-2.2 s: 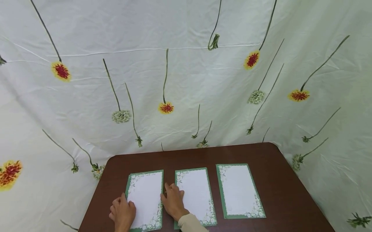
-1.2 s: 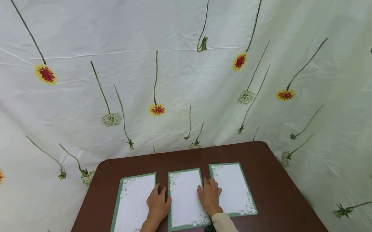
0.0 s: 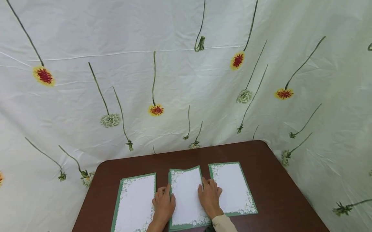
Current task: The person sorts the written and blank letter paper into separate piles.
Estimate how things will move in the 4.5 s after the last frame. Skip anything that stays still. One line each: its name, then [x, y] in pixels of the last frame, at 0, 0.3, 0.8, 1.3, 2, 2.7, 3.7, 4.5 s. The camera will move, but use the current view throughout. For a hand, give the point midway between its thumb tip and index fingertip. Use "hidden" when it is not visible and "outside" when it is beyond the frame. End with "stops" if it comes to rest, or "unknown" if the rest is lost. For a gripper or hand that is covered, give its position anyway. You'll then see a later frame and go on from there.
blank green-bordered letter paper: [187, 197] [190, 196] [205, 188] [221, 186] [230, 187] stops
left hand: [165, 188] [166, 185] [180, 180] [200, 181] [212, 184] [212, 187] [209, 186] [181, 185]
right hand: [193, 181] [195, 178] [212, 172] [227, 171] [236, 173] [236, 176] [234, 177] [203, 178]

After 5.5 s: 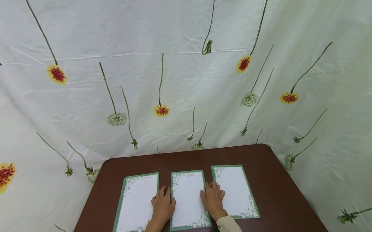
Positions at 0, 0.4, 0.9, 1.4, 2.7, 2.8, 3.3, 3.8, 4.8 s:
written green-bordered letter paper: [189, 199] [189, 199] [189, 198] [184, 194] [140, 198] [139, 200] stops
left hand: [164, 192] [166, 192] [166, 189] [160, 189] [114, 194] [113, 195] [112, 197] [113, 201] [139, 190]
right hand: [196, 186] [195, 185] [196, 184] [193, 186] [153, 191] [152, 193] [148, 192] [148, 198] [172, 184]

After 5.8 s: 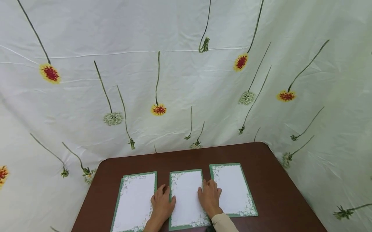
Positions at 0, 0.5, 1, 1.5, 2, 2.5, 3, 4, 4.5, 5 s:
blank green-bordered letter paper: [188, 198] [188, 198] [189, 196] [208, 190] [228, 188] [230, 188] stops
left hand: [165, 191] [165, 190] [166, 186] [183, 181] [203, 181] [210, 186] [212, 190] [192, 186] [166, 190] [165, 193]
right hand: [194, 183] [194, 183] [196, 179] [214, 172] [235, 173] [238, 174] [238, 176] [214, 174] [194, 184] [194, 187]

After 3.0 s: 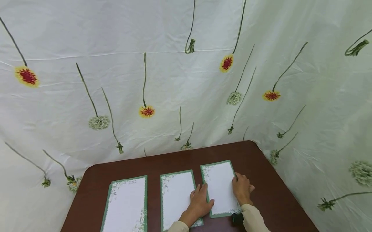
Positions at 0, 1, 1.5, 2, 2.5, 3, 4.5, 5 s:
blank green-bordered letter paper: [180, 198] [180, 198] [180, 198] [180, 198] [180, 198] [176, 200] [219, 187] [221, 188]
left hand: [203, 190] [184, 188] [156, 193] [156, 196] [157, 196] [154, 191] [201, 188] [204, 190]
right hand: [228, 175] [205, 175] [185, 185] [185, 189] [185, 189] [185, 184] [224, 173] [227, 174]

